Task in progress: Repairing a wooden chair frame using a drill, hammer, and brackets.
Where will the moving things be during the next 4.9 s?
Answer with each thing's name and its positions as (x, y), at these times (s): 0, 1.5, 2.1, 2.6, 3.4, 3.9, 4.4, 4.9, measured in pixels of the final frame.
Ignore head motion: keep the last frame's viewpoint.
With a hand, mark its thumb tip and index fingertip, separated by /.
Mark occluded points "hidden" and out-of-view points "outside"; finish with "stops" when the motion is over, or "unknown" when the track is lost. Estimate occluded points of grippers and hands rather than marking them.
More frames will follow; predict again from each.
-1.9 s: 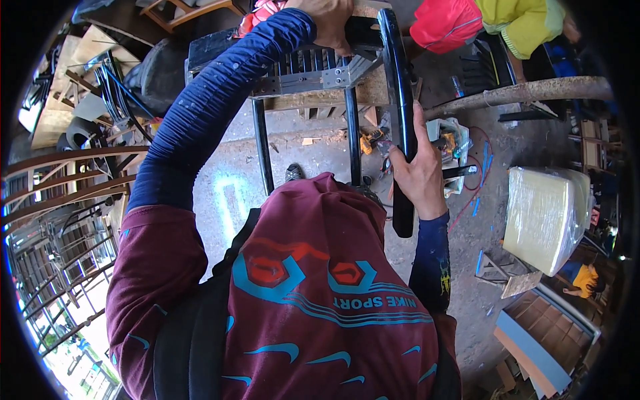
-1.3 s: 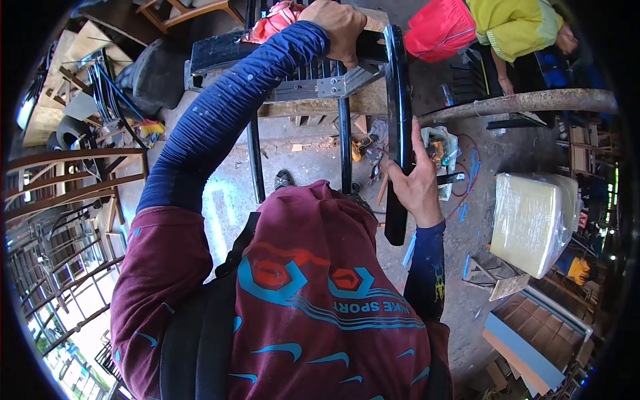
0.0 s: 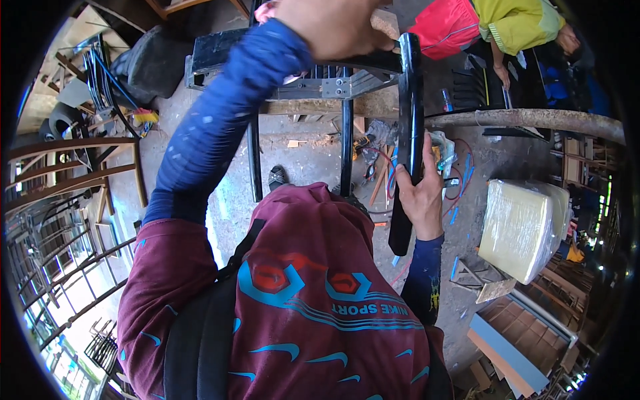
black slat-back wooden chair frame: (300, 87) (305, 60) (303, 63) (274, 108) (288, 112) (290, 109) (301, 86) (307, 99)
glossy black chair leg: (409, 138) (412, 129) (427, 112) (393, 91) (390, 85) stops
wide black curved seat rail: (310, 55) (303, 90) (273, 96) (210, 162) (261, 191) (273, 158) (306, 129) (382, 165)
red and white rag: (266, 12) (228, 139) (224, 144) hidden hidden (233, 89) hidden hidden
left hand: (383, 41)/(373, 5) (242, 111)/(243, 109) (232, 112)/(235, 111) (210, 104)/(212, 113) (257, 78)/(243, 93) (260, 51)/(249, 63) (264, 44)/(253, 52) (265, 47)/(258, 52)
right hand: (402, 167)/(429, 133) (400, 152)/(419, 132) (420, 126)/(428, 118) (386, 94)/(401, 90) (377, 72)/(370, 74) (329, 129)/(330, 114) (394, 80)/(374, 69) (448, 151)/(438, 129)

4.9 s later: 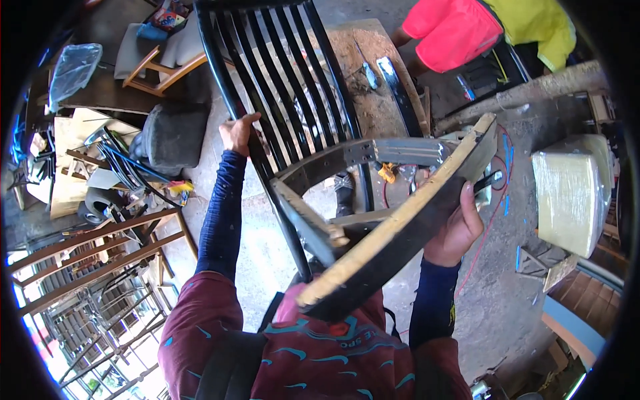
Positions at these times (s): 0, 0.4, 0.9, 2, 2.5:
black slat-back wooden chair frame: (315, 163) (323, 165) (323, 184) outside outside
wide black curved seat rail: (405, 225) (425, 265) (390, 219) (389, 74) (363, 73)
left hand: (257, 115)/(252, 122) (253, 118)/(247, 121) (244, 154)/(239, 150) outside outside
right hand: (474, 191)/(459, 165) (443, 261)/(439, 248) (394, 192)/(398, 176) (422, 33)/(440, 29) (401, 42)/(406, 43)

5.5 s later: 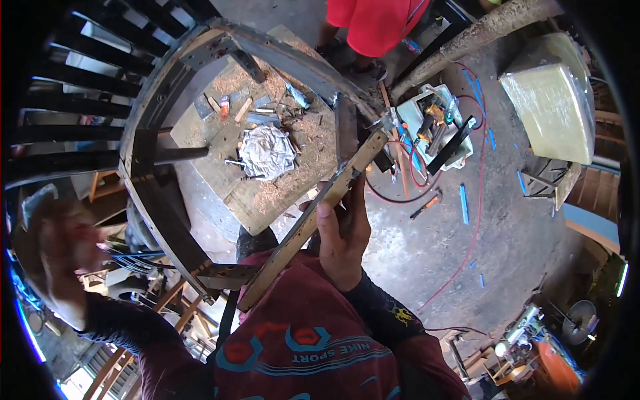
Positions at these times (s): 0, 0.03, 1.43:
wide black curved seat rail: (313, 217) (314, 216) (321, 205)
red and white rag: (100, 245) (106, 245) (300, 201)
left hand: (66, 219)/(54, 184) (84, 221)/(79, 180) (348, 189)/(342, 177)
right hand: (327, 204)/(357, 168) (326, 204)/(358, 168) (345, 114)/(357, 103)

